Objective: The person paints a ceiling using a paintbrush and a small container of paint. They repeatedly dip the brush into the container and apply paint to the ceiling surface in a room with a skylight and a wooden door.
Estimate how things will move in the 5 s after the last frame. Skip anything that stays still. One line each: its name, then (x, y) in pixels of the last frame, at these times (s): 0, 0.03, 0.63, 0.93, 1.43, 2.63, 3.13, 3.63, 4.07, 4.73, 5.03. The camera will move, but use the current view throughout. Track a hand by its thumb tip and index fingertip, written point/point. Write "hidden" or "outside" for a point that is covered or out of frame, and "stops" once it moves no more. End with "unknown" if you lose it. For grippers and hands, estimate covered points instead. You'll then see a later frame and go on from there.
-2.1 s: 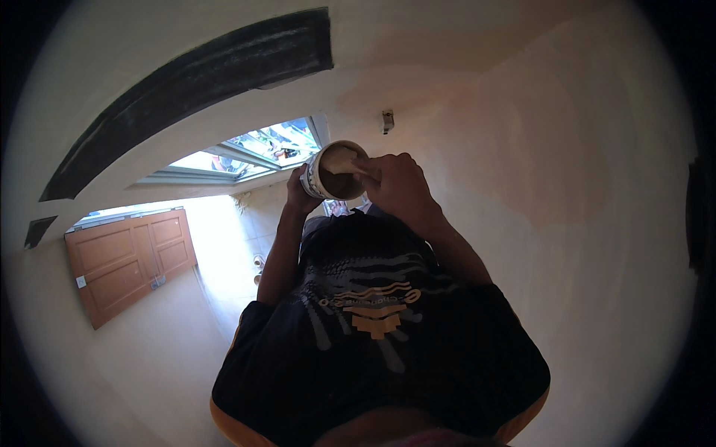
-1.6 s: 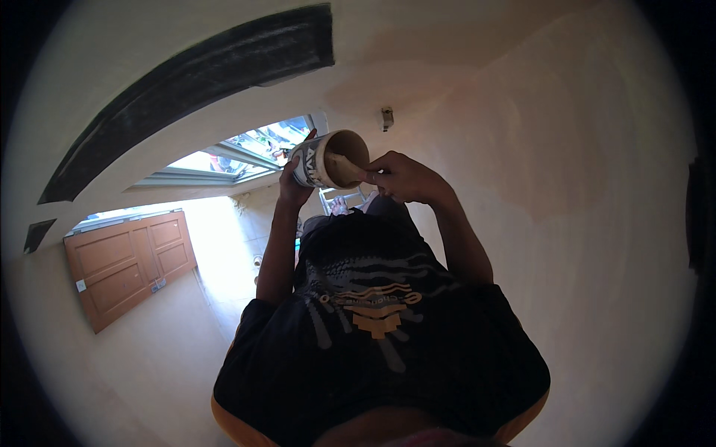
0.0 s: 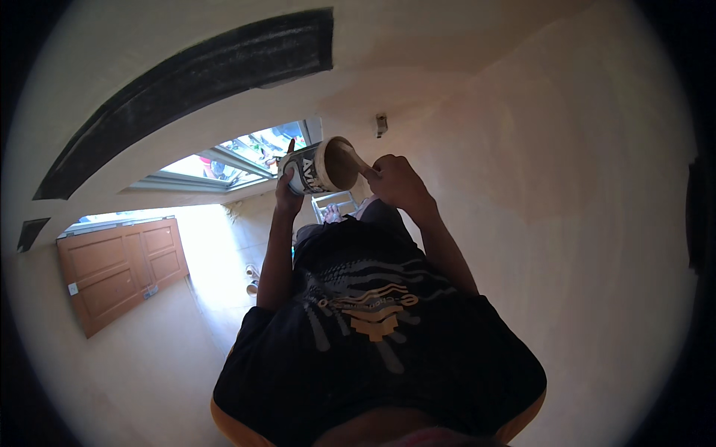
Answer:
small white paint tub: (319, 167) (319, 165) (329, 141) (336, 119) (339, 111) (342, 106) (346, 108) (350, 112) (353, 113) (351, 117) (348, 118)
paintbrush with orange handle: (361, 165) (362, 164) (367, 136) (368, 108) (362, 90) (366, 65) (391, 33) outside hidden hidden outside
left hand: (290, 169)/(295, 143) (290, 168)/(294, 143) (325, 154)/(318, 138) (314, 126)/(330, 116) (319, 118)/(333, 106) (329, 118)/(335, 105) (323, 120)/(335, 107) (326, 122)/(341, 110) (350, 126)/(349, 111) (328, 122)/(346, 113) (340, 128)/(342, 114)
right hand: (365, 169)/(379, 178) (365, 169)/(378, 177) (377, 147)/(384, 156) (372, 125)/(378, 131) (365, 98)/(364, 109) (372, 71)/(374, 81) (403, 32)/(401, 37) outside unknown

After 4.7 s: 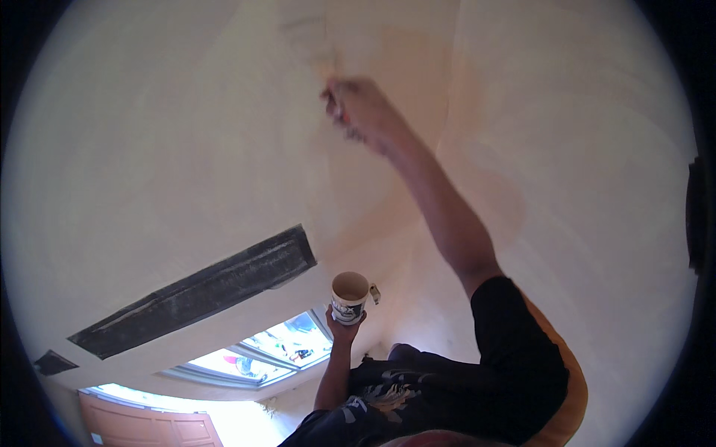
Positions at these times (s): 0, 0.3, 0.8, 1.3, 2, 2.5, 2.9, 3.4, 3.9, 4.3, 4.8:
small white paint tub: (349, 297) (347, 299) (344, 300) (341, 300) (339, 307) (342, 308) (337, 312) (340, 310) (342, 312) (332, 325) (306, 362)
paintbrush with orange handle: (322, 67) (338, 190) (341, 173) (344, 155) (335, 213) (330, 178) (348, 249) (354, 233) (356, 181) (362, 275) (353, 230)
left hand: (332, 307)/(344, 296) (343, 309)/(341, 297) (343, 310)/(340, 298) (350, 312)/(334, 301) (326, 317)/(336, 307) (337, 320)/(336, 309) (336, 324)/(332, 313) (330, 320)/(335, 309) (334, 322)/(336, 312) (328, 340)/(323, 328) (295, 372)/(302, 361)
right hand: (329, 81)/(324, 103) (342, 200)/(342, 218) (370, 43)/(371, 9) (356, 186)/(352, 153) (345, 240)/(341, 212) (338, 218)/(335, 188) (358, 271)/(359, 250) (358, 235)/(352, 245) (364, 197)/(358, 208) (364, 282)/(365, 292) (363, 240)/(363, 256)

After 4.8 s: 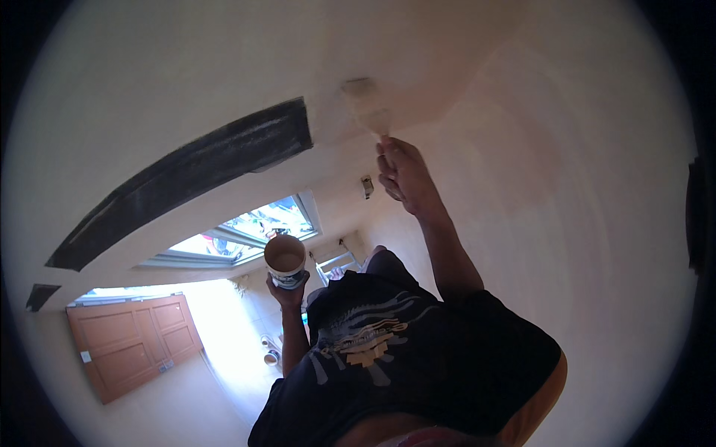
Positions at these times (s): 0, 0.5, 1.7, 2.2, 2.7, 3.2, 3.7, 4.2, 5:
small white paint tub: (285, 260) (270, 277) (267, 282) (270, 280) (268, 280) (270, 277) (272, 275) (271, 277) (274, 264)
paintbrush with orange handle: (377, 122) (344, 169) (348, 167) (358, 116) (343, 160) (344, 157) (345, 155) (339, 161) (357, 97)
left hand: (272, 273)/(281, 258) (263, 290)/(266, 273) (270, 294)/(265, 276) (262, 293)/(266, 275) (260, 295)/(265, 275) (261, 289)/(267, 269) (268, 286)/(269, 267) (277, 288)/(267, 270) (266, 278)/(273, 255)
right hand: (387, 137)/(382, 158) (345, 185)/(349, 186) (356, 183)/(364, 183) (369, 126)/(372, 117) (353, 177)/(353, 155) (353, 177)/(351, 154) (353, 174)/(352, 153) (345, 181)/(344, 162) (369, 100)/(369, 94)

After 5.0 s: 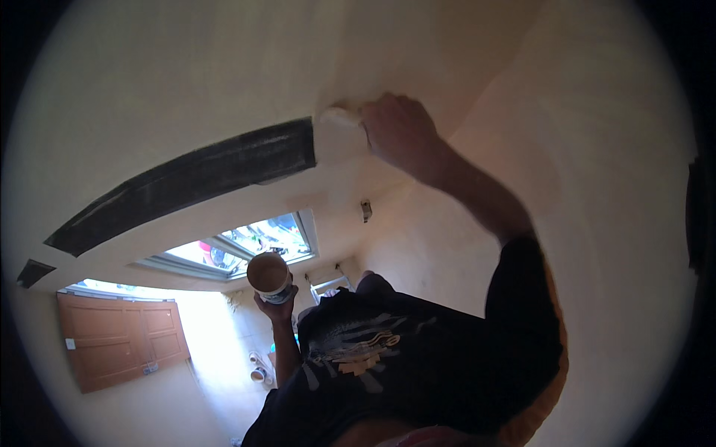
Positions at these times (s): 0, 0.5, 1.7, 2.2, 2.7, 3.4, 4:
small white paint tub: (270, 277) (269, 280) (264, 283) (257, 281) stops
paintbrush with orange handle: (357, 117) hidden (360, 151) (373, 168) (365, 176) (419, 170) (441, 171)
left hand: (261, 289)/(269, 269) (261, 289)/(269, 269) (275, 293)/(266, 275) (253, 295)/(257, 269) (243, 297)/(256, 274) (262, 294)/(257, 267) (256, 293)/(257, 267)
right hand: (368, 121)/(369, 115) outside (364, 167)/(365, 181) (378, 179)/(380, 188) (357, 196)/(367, 182) (409, 184)/(415, 178) (436, 181)/(438, 181)

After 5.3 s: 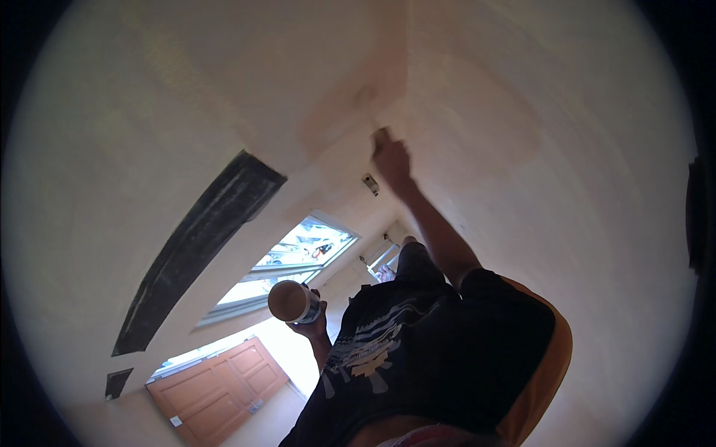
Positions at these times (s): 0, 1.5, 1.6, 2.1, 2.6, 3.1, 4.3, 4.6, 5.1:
small white paint tub: (293, 303) (292, 308) (292, 308) (289, 319) (292, 321) (292, 320) (302, 307) stops
paintbrush with orange handle: (375, 122) (346, 150) (310, 195) (322, 190) (304, 204) (326, 203) (281, 131) (292, 151) (239, 44)
left hand: (309, 309)/(291, 289) (296, 314)/(286, 295) (282, 318)/(284, 295) (276, 330)/(278, 303) (283, 335)/(285, 307) (278, 335)/(282, 305) (322, 304)/(296, 296) (323, 304)/(295, 301) (318, 303)/(295, 295)
right hand: (375, 142)/(379, 138) (350, 173)/(356, 150) (324, 212)/(323, 193) (327, 206)/(328, 213) (309, 217)/(312, 224) (329, 218)/(334, 224) (304, 154)/(288, 124) (317, 175)/(301, 147) (284, 66)/(252, 34)

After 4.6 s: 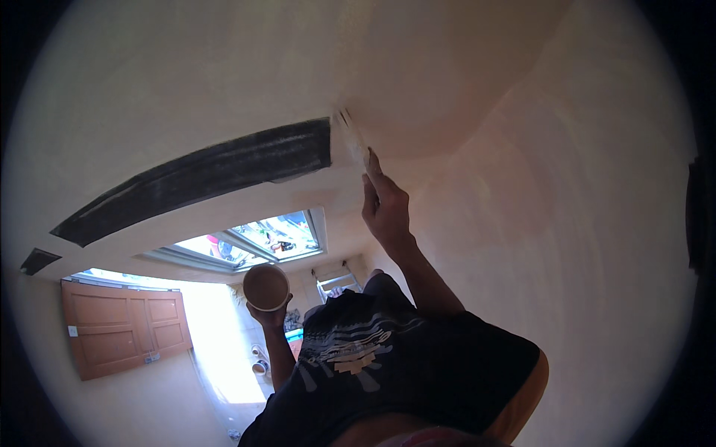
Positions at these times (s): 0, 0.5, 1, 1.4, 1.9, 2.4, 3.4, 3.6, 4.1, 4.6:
small white paint tub: (266, 288) (270, 284) (279, 274) (277, 274) (286, 268) (290, 257) (279, 263) (276, 260) (283, 254) (279, 261)
paintbrush with orange handle: (360, 150) (411, 48) hidden (388, 123) (390, 115) (392, 106) (475, 81) (545, 70) (496, 86) (461, 92)
left hand: (288, 293)/(263, 278) (288, 290)/(268, 273) (284, 281)/(277, 260) (263, 285)/(274, 262) (267, 266)/(284, 247) (268, 264)/(288, 248) (260, 271)/(279, 253) (257, 267)/(277, 250) (261, 260)/(283, 243) (260, 267)/(281, 249)
right hand: (367, 180)/(371, 151) (426, 89)/(429, 51) unknown

